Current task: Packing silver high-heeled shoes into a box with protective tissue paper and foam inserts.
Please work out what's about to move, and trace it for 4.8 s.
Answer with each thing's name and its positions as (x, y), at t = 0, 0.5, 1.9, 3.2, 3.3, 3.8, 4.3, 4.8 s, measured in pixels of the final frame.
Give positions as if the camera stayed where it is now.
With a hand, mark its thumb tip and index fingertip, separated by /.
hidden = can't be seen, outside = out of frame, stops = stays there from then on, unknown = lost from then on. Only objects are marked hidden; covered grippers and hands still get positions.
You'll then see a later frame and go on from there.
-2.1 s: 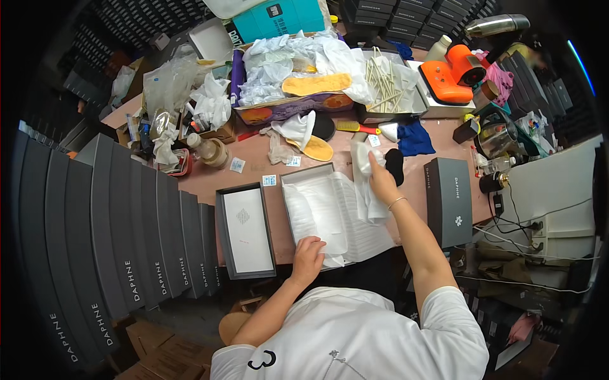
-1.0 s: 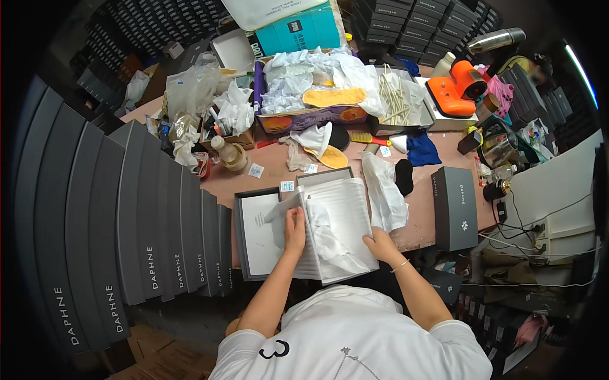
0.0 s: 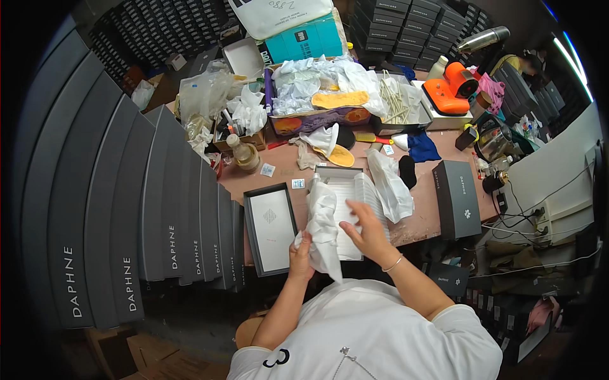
silver high-heeled sandal: hidden (321, 214) (362, 209) (347, 244) (344, 244) (336, 244) (336, 244) (329, 241)
white tissue shoe bag: (322, 228) (296, 254) (265, 199) stops
left hand: (307, 234)/(314, 230) (273, 236)/(298, 230) (365, 202)/(376, 203) (327, 230)/(332, 225) (323, 233)/(329, 227) (310, 232)/(317, 223) (320, 230)/(319, 206) (309, 217)/(313, 201)
right hand: (342, 224)/(344, 209) (339, 227)/(336, 205) (394, 209)/(387, 184) (361, 213)/(358, 213) (354, 224)/(357, 220) (350, 213)/(360, 218) (354, 208)/(359, 214) (343, 224)/(344, 217)

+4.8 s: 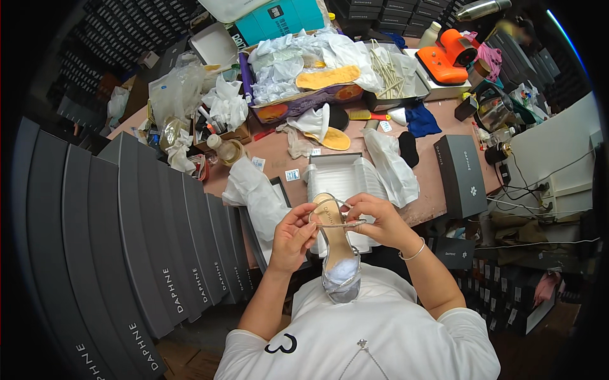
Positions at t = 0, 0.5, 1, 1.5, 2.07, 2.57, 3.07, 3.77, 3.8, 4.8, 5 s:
silver high-heeled sandal: (337, 247) (338, 247) (333, 245) (343, 237) (330, 262) (333, 274) (337, 277) (331, 285) (332, 285) (345, 264) (355, 250)
black polishing sponge: (408, 149) (408, 149) (408, 149) (408, 149) (408, 149) (403, 151) (372, 235) (367, 260) (373, 261) (372, 239) (387, 174)
left hand: (312, 224)/(313, 204) (318, 228)/(319, 212) (307, 237)/(310, 226) (342, 232)/(346, 217) (324, 220)/(330, 204) (344, 253)/(341, 256) (351, 260)/(349, 245) (350, 276)/(343, 240) (350, 276)/(342, 241) (361, 252)/(350, 223) (368, 239)/(358, 206)
right hand: (349, 227)/(350, 219) (356, 209)/(358, 206) (352, 218)/(347, 212) (353, 209)/(353, 181) (357, 245)/(344, 235) (401, 155)/(408, 147) (384, 245)/(374, 229) (375, 272)/(366, 266) (382, 274)/(373, 268) (378, 247)/(369, 238) (393, 182)/(388, 172)

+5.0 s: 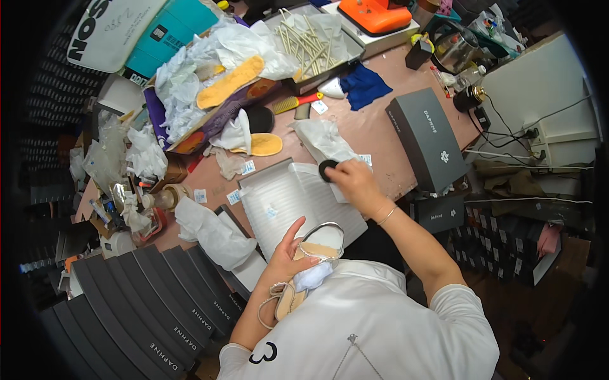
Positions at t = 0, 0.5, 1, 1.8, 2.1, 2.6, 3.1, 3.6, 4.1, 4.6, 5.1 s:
silver high-heeled sandal: (306, 272) (290, 257) (285, 269) (260, 244) (265, 242) (268, 249) (263, 237) (237, 204) (222, 229) (211, 250) (200, 255)
black polishing sponge: (329, 171) (366, 125) (366, 125) (366, 125) (366, 125) (366, 125) (366, 125) (358, 119) (291, 246) (278, 266) (262, 266)
left hand: (317, 260)/(303, 220) (286, 233)/(272, 212) (283, 258)/(276, 234) (267, 238)/(279, 230) (270, 235)/(283, 230) (251, 237)/(286, 231) (271, 235)/(279, 219) (251, 205)/(249, 192) (232, 226)/(232, 199) (222, 249)/(225, 215) (211, 259)/(211, 219)
right hand: (337, 181)/(328, 172) (302, 253)/(286, 219) (287, 246)/(277, 229) (297, 284)/(295, 274) (298, 289)/(288, 276) (293, 286)/(287, 278) (313, 238)/(299, 215) (364, 127)/(362, 114) (304, 258)/(285, 253) (296, 276)/(277, 272) (279, 283)/(257, 273)

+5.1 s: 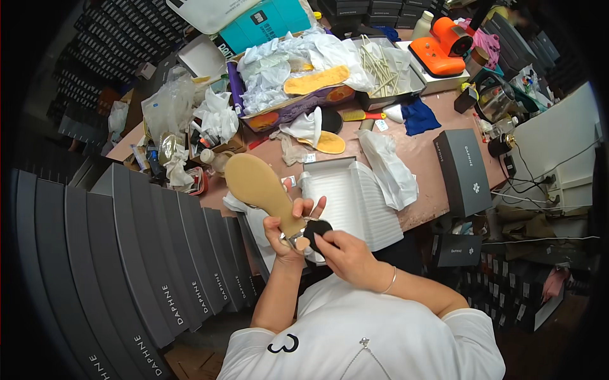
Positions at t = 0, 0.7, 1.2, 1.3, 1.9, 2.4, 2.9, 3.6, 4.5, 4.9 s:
silver high-heeled sandal: (273, 201) (293, 206) (311, 199) (315, 192) (340, 200) (338, 211) stops
silver high-heeled sandal: hidden hidden hidden hidden hidden hidden hidden (314, 203) (330, 199) (312, 227)
white tissue shoe bag: (388, 169) (388, 169) (388, 169) (388, 169) (388, 169) (389, 160) (395, 151) (320, 201) (247, 197) (247, 197)
black polishing sponge: (319, 236) (372, 246) (378, 224) (411, 186) (416, 167) stops
left hand: (272, 216)/(285, 180) (299, 207)/(301, 188) (318, 202)/(317, 187) (322, 199)/(322, 185) (340, 215)/(331, 205) (326, 232)/(320, 216) (328, 217)/(328, 205) (292, 223)/(303, 205) (296, 228)/(305, 208) (312, 225)/(323, 214)
right hand: (328, 257)/(315, 239) (375, 255)/(371, 236) (387, 237)/(381, 221) (414, 193)/(414, 177) (365, 223)/(361, 201) (397, 179)/(400, 163) (395, 151)/(401, 149) (361, 224)/(356, 211) (364, 213)/(356, 200) (336, 246)/(325, 213)

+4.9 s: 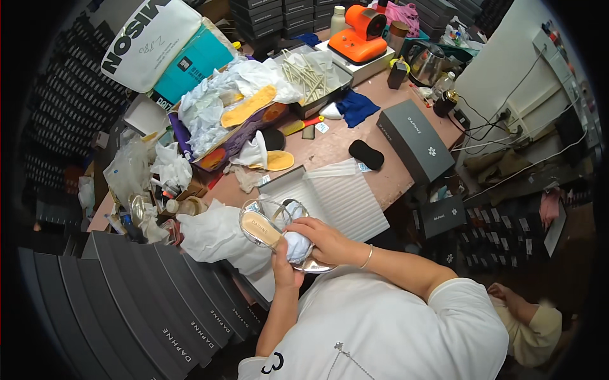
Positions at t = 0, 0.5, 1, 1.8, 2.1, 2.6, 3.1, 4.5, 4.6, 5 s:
silver high-heeled sandal: (282, 240) (315, 271) (326, 274) (321, 292) (316, 298) (315, 295) (312, 294) (306, 255) (306, 257) (277, 247)
black polishing sponge: (366, 155) (366, 155) (361, 155) (336, 264) (334, 271) (312, 229) (314, 254) (328, 149) stops
left hand: (280, 238)/(289, 226) (271, 239)/(277, 220) (329, 250)/(328, 250) (325, 274)/(322, 254) (318, 281)/(315, 260) (317, 280)/(313, 258) (315, 273)/(309, 251) (293, 250)/(279, 230) (291, 249)/(272, 232) (267, 250)/(289, 248)
right hand: (311, 251)/(288, 224) (340, 228)/(329, 233) (364, 163)/(364, 146) (347, 273)/(340, 269) (340, 277)/(334, 271) (322, 239)/(317, 231) (323, 267)/(312, 258) (304, 246)/(288, 226) (302, 242)/(287, 225) (298, 237)/(289, 219)

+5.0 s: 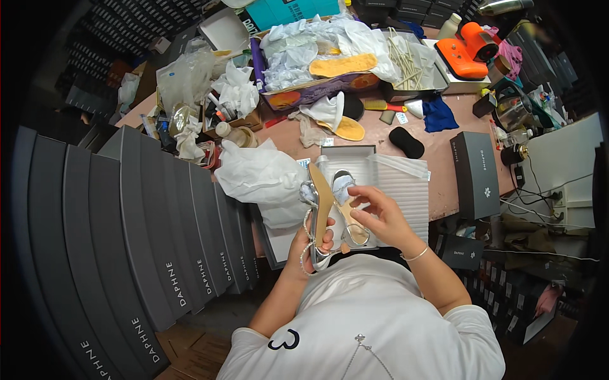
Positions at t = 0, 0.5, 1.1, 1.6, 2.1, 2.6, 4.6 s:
silver high-heeled sandal: (319, 217) (332, 212) (342, 223) (340, 208) (348, 218) (346, 222) (355, 216)
left hand: (308, 215)/(329, 222) (320, 213)/(344, 221) (301, 237)/(307, 223) (312, 219)/(316, 200) (337, 213)/(339, 212) (323, 200)/(338, 211) (338, 195)/(365, 208)
right hand: (351, 217)/(349, 195) (341, 265)/(337, 252) (350, 245)/(349, 239) (370, 209)/(361, 208) (366, 220)/(364, 193) (361, 229)/(342, 217) (406, 144)/(405, 130)

